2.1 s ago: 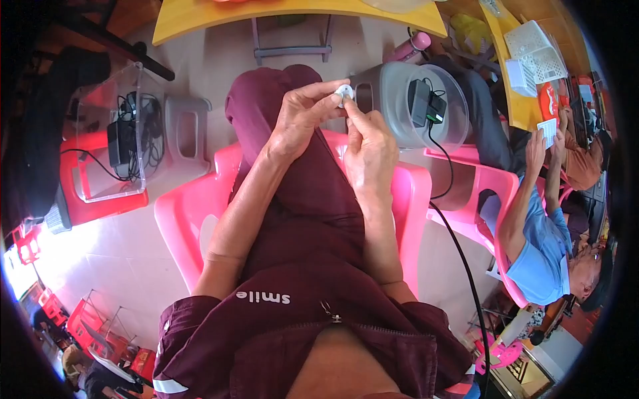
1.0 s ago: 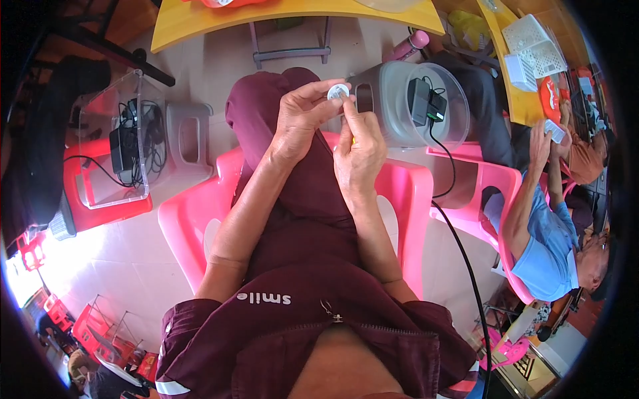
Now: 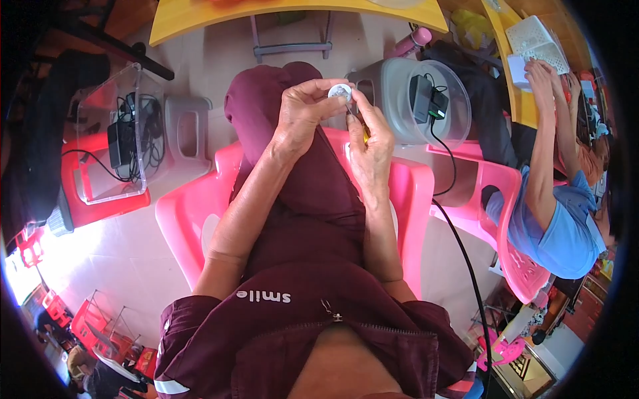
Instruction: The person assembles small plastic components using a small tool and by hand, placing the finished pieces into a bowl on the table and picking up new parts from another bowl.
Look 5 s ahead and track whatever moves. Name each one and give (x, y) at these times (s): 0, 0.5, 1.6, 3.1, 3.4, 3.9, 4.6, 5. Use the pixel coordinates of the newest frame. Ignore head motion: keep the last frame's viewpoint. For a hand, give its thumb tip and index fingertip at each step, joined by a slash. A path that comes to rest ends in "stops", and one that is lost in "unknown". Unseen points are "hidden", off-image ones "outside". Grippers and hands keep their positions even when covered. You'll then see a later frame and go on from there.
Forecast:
small yellow-handled screwdriver: (360, 125) (361, 126) (357, 125) (366, 117) (366, 117) (362, 115) (364, 109) (296, 120)
small round white plastic part: (339, 94) (340, 96) (339, 98) (346, 97) (346, 97) (346, 99) (335, 75) outside
left hand: (343, 98)/(345, 82) (344, 101)/(347, 85) (345, 100)/(347, 86) (333, 85)/(350, 88) (333, 87)/(350, 89) (337, 89)/(350, 89) (316, 60)/(344, 67) outside
right hand: (352, 117)/(354, 92) (352, 119)/(356, 94) (351, 116)/(356, 93) (363, 114)/(361, 99) (363, 116)/(359, 99) (361, 113)/(359, 99) (364, 119)/(364, 104) (301, 127)/(295, 109)

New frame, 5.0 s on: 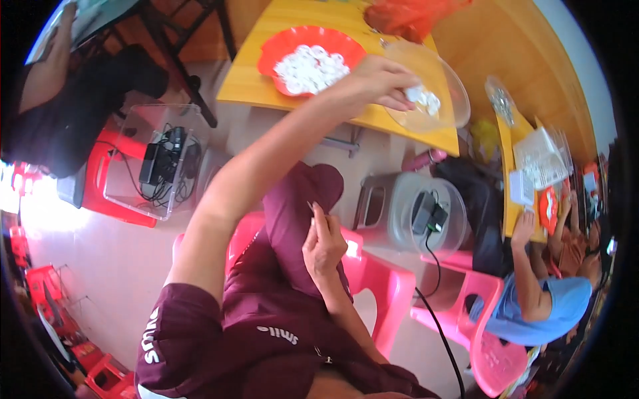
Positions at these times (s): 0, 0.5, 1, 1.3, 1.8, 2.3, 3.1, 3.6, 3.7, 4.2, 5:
small yellow-handled screwdriver: (315, 212) (318, 210) (314, 210) (314, 211) (314, 210) (385, 220) (369, 230) stops
small round white plastic part: hidden hidden hidden hidden (301, 55) (360, 196) stops
left hand: (415, 79)/(414, 84) (371, 54)/(369, 48) (276, 75)/(282, 64) (278, 67)/(286, 57) (301, 60)/(307, 49) (351, 192)/(366, 182) (355, 206)/(365, 187) (353, 198)/(364, 184) stops
right hand: (317, 220)/(316, 204) (320, 217)/(321, 202) (318, 219)/(317, 203) (316, 218)/(318, 203) (317, 219)/(319, 204) (379, 225)/(384, 211) (364, 219)/(370, 202) (361, 218)/(366, 203) stops

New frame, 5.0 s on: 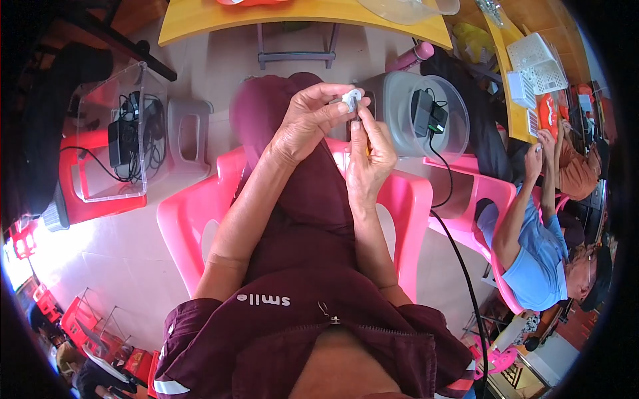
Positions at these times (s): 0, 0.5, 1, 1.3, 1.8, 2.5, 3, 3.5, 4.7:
small yellow-handled screwdriver: (364, 138) (362, 139) (359, 143) (362, 142) (364, 143) (376, 150) (369, 148) hidden (361, 133)
right hand: (354, 125)/(360, 107) (353, 124)/(359, 107) (350, 127)/(356, 105) (354, 127)/(361, 103) (355, 127)/(359, 104) (365, 135)/(367, 110) (359, 134)/(361, 108) (353, 142)/(354, 109) (353, 114)/(356, 92)

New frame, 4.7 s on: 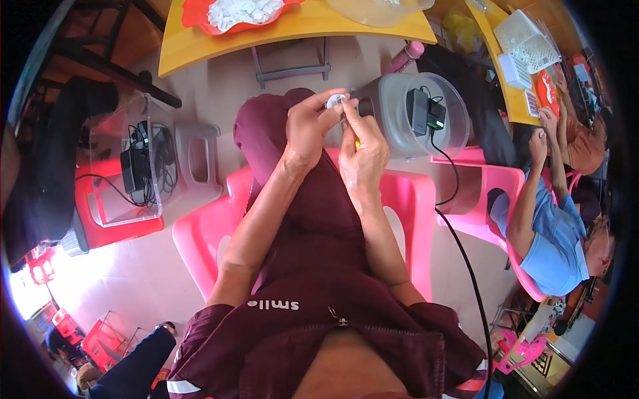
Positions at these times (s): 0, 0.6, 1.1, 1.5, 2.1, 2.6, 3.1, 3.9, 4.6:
small yellow-handled screwdriver: (355, 139) (344, 117) (343, 119) (344, 119) (351, 123) stops
left hand: (340, 106)/(344, 90) (336, 98)/(337, 85) (335, 100)/(336, 86) (336, 101)/(337, 88) (329, 104)/(345, 92) (333, 102)/(345, 92) (346, 110)/(349, 100) (337, 107)/(349, 102) (345, 112)/(352, 105)

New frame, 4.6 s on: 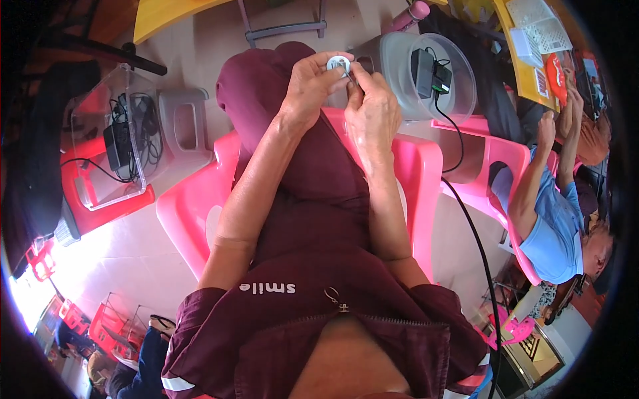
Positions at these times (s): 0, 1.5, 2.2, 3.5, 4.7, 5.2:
small yellow-handled screwdriver: (352, 82) (323, 112) (293, 106) (307, 119) (376, 83) (373, 80)
small round white plastic part: (338, 67) (323, 37) outside hidden hidden hidden
small round white plastic part: hidden hidden hidden outside (344, 63) (338, 64)
left hand: (344, 67)/(352, 59) (306, 29)/(331, 28) outside outside (331, 61)/(337, 49) (322, 56)/(337, 49)
right hand: (354, 83)/(353, 65) (327, 109)/(325, 99) (299, 109)/(295, 100) (302, 105)/(297, 96) (348, 70)/(356, 56) (346, 68)/(353, 53)

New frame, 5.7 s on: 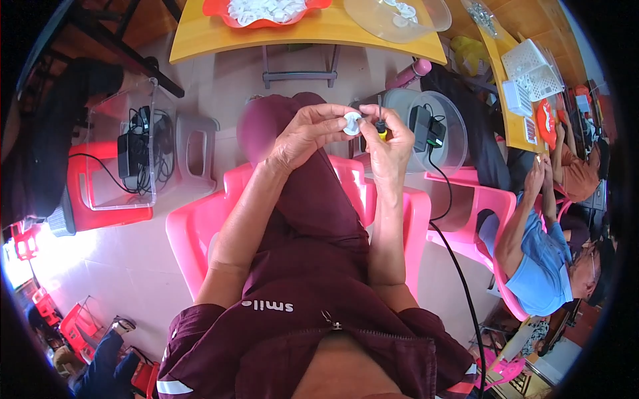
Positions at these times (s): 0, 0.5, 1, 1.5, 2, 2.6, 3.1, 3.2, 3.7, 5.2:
small yellow-handled screwdriver: (381, 131) (366, 151) (364, 151) (366, 152) (366, 152) (358, 146) (364, 154) (364, 154) (353, 138) (354, 131)
right hand: (361, 122)/(363, 109) (359, 142)/(360, 117) (357, 140)/(357, 117) (357, 137)/(358, 120) (354, 137)/(356, 118) (353, 138)/(352, 117) (355, 138)/(354, 118) (354, 137)/(354, 118) (350, 140)/(351, 121) (353, 137)/(352, 115)

